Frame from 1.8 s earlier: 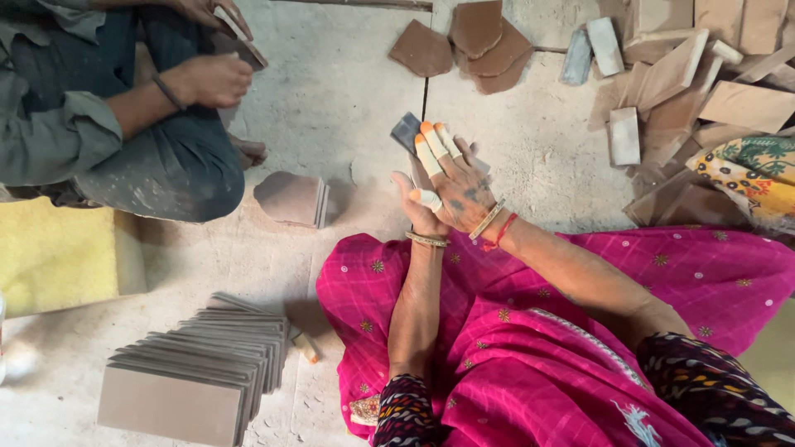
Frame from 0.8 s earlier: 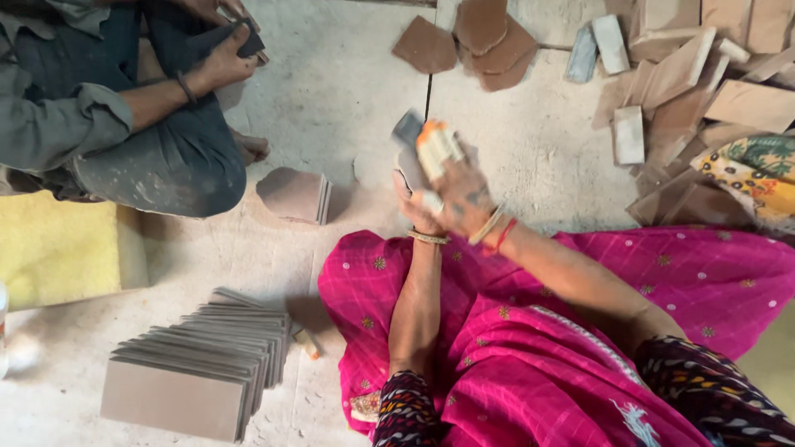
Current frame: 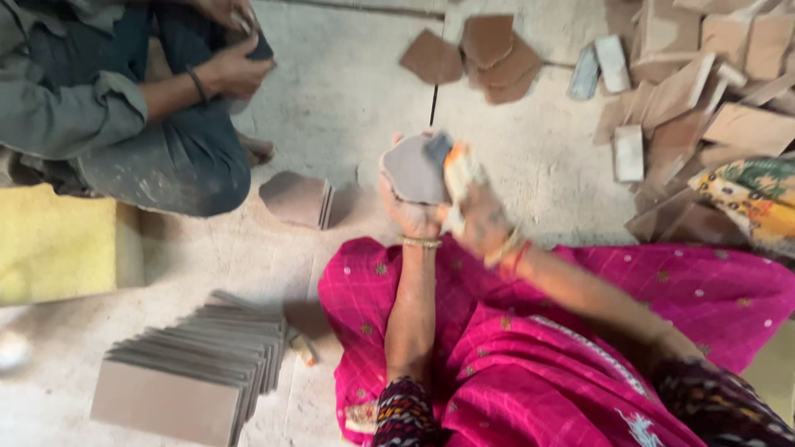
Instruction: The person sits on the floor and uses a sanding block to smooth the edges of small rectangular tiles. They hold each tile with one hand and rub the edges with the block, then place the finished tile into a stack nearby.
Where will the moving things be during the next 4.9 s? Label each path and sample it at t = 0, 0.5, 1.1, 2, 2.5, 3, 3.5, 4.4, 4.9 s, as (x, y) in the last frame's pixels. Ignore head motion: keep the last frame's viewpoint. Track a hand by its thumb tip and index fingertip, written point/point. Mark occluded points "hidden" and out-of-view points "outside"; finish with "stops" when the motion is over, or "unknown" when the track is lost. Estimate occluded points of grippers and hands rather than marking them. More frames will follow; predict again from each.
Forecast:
pale arch-shaped tile: (416, 169) (434, 162) (451, 166) (442, 167) (443, 163) (449, 168) (352, 169) (287, 179) (297, 188)
grey sanding block: (441, 153) (425, 186) (420, 173) (428, 179) (424, 182) (495, 183) (497, 202) (492, 204) (491, 208)
left hand: (381, 172)/(401, 137) (393, 163)/(424, 130) (400, 167)/(449, 140) (392, 166)/(434, 139) (398, 168)/(435, 142) (407, 167)/(431, 153) (339, 173)/(331, 174) (328, 158)/(293, 142) (306, 162)/(295, 166)
right hand: (435, 220)/(450, 171) (437, 235)/(440, 182) (423, 233)/(437, 172) (428, 231)/(443, 174) (427, 244)/(438, 188) (497, 173)/(488, 173) (503, 204)/(502, 195) (497, 200)/(494, 199) (499, 204)/(497, 200)

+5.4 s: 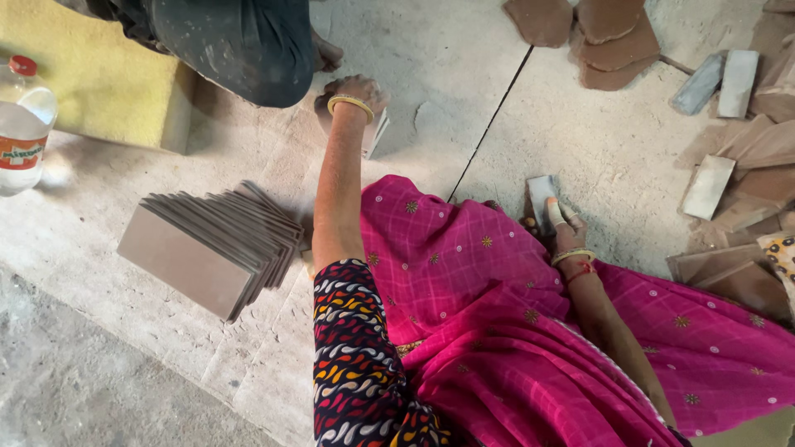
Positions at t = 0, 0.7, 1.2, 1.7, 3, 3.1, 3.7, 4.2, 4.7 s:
pale arch-shaped tile: (353, 117) (354, 130) (349, 147) (350, 149) (343, 142) (343, 143) stops
grey sanding block: (543, 200) (541, 199) (543, 198) (543, 196) (537, 195) (534, 194) (523, 200) (518, 207) (517, 207)
brown arch-shaped tile: (610, 14) (610, 14) (610, 14) (610, 14) (610, 14) (610, 14) (610, 14) (608, 11) (571, 113)
stack of pale arch-shaped tiles: (360, 124) (361, 138) (356, 154) (358, 151) (349, 145) stops
left hand: (393, 90)/(374, 93) (394, 120)/(374, 98) (390, 142)/(370, 98) (373, 182)/(369, 123) (363, 170)/(325, 126) (364, 160)/(327, 119) (532, 134)/(529, 114) (628, 42)/outside (534, 133)/(584, 96)
right hand: (553, 206)/(552, 199) (550, 203)/(548, 196) (552, 199)/(559, 197) (552, 193)/(548, 192) (544, 191)/(545, 188) (543, 193)/(540, 192) (532, 202)/(522, 203) (524, 209)/(517, 212) (525, 209)/(516, 213)

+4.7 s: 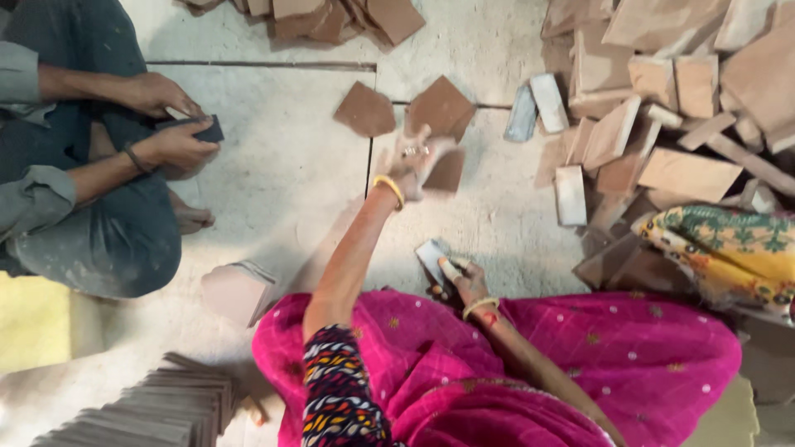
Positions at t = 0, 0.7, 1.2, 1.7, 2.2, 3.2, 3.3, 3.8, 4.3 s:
grey sanding block: (436, 263) (476, 218) (452, 226) (451, 197) (460, 254) (460, 240) (458, 240) (468, 235) (442, 231)
brown arch-shaped tile: (439, 168) (436, 183) (436, 183) (436, 183) (443, 210) (439, 213) (439, 213) stops
left hand: (419, 194)/(444, 149) (431, 238)/(408, 199) (441, 225)/(416, 179) (437, 224)/(414, 181) (445, 237)/(443, 213) (431, 245)/(419, 199) (437, 247)/(420, 200) (442, 246)/(424, 206) (455, 225)/(451, 225)
right hand: (442, 263)/(438, 269) (481, 223)/(479, 220) (451, 220)/(451, 215) (456, 192)/(445, 177) (468, 254)/(470, 247) (460, 261)/(460, 246) (459, 259)/(462, 247) (479, 253)/(479, 238) (438, 275)/(450, 247)

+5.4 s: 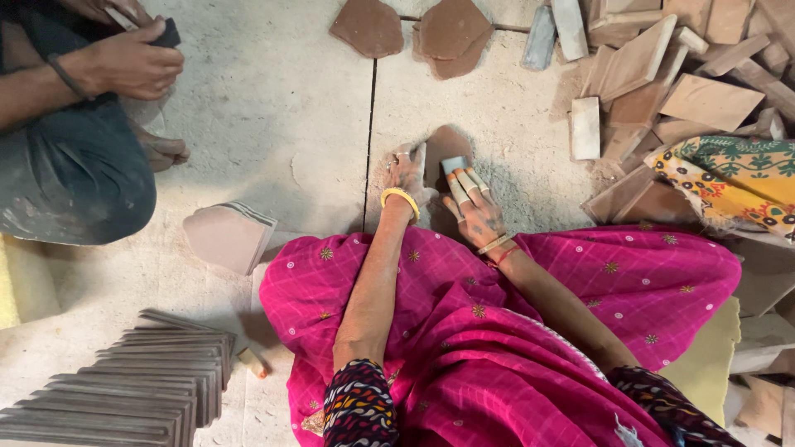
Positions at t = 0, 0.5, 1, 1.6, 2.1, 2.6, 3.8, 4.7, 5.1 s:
grey sanding block: (456, 173) (451, 161) (449, 158) (442, 153) (456, 141) (456, 142) (424, 148) (460, 162) (457, 167)
left hand: (434, 195)/(422, 141) (429, 193)/(423, 147) (428, 197)/(408, 154) (425, 191)/(407, 137) (434, 202)/(420, 146) (433, 200)/(418, 144) (415, 176)/(395, 134) (428, 204)/(414, 147) (429, 205)/(412, 150)
right hand: (447, 200)/(453, 181) (444, 192)/(450, 170) (439, 187)/(439, 169) (442, 178)/(441, 175) (457, 179)/(459, 167) (458, 177)/(447, 155) (446, 182)/(435, 165) (454, 184)/(455, 166) (448, 185)/(453, 164)

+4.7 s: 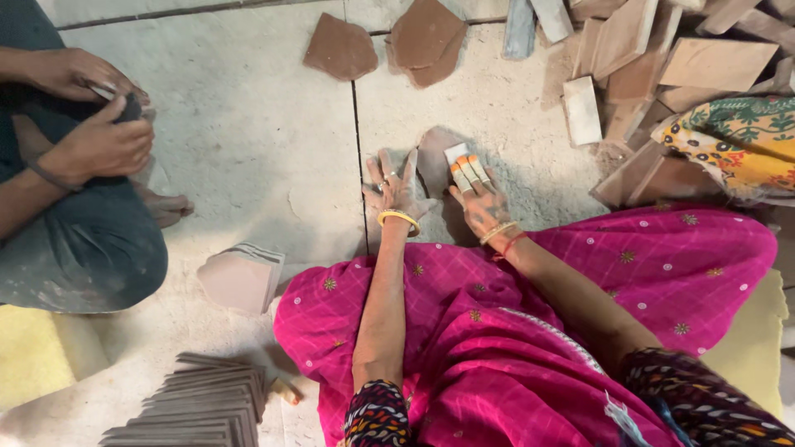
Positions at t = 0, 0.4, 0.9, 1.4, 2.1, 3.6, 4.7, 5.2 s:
grey sanding block: (460, 160) (457, 166) (461, 156) (437, 150) (422, 163) (456, 161) (422, 170) (422, 129)
left hand: (435, 207)/(411, 153) (436, 208)/(409, 156) (439, 200)/(411, 152) (429, 198)/(394, 153) (423, 194)/(388, 150) (432, 201)/(408, 152) (424, 194)/(385, 147) (433, 198)/(387, 153)
right hand: (456, 184)/(455, 165) (451, 186)/(452, 164) (460, 186)/(459, 165) (442, 185)/(436, 166) (428, 183)/(418, 171) (454, 181)/(451, 162) (433, 187)/(422, 174) (441, 166)/(429, 164)

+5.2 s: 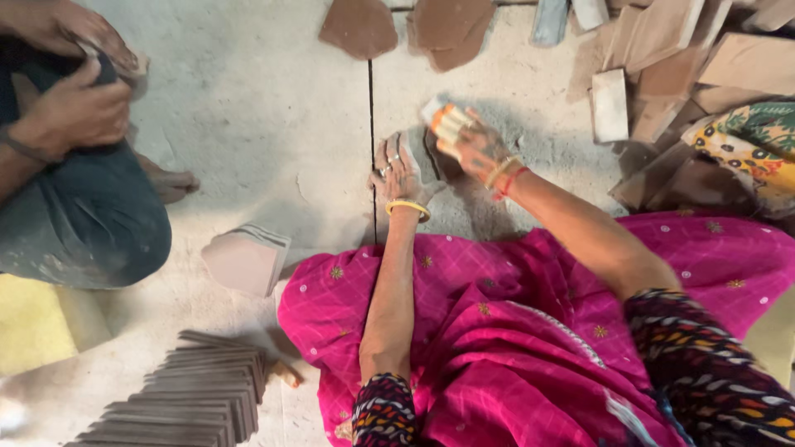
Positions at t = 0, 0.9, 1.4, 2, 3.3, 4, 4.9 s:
grey sanding block: (437, 114) (468, 147) (475, 148) (449, 168) (454, 105) (456, 105) (432, 141)
left hand: (444, 186)/(399, 138) (438, 191)/(421, 141) (444, 183)/(422, 136) (430, 184)/(410, 142) (441, 185)/(411, 136) (436, 182)/(416, 141) (432, 181)/(397, 131)
right hand: (454, 154)/(441, 151) (468, 179)/(459, 170) (468, 173)/(472, 152) (459, 195)/(454, 177) (466, 152)/(456, 134) (456, 152)/(457, 142) (437, 162)/(430, 140)

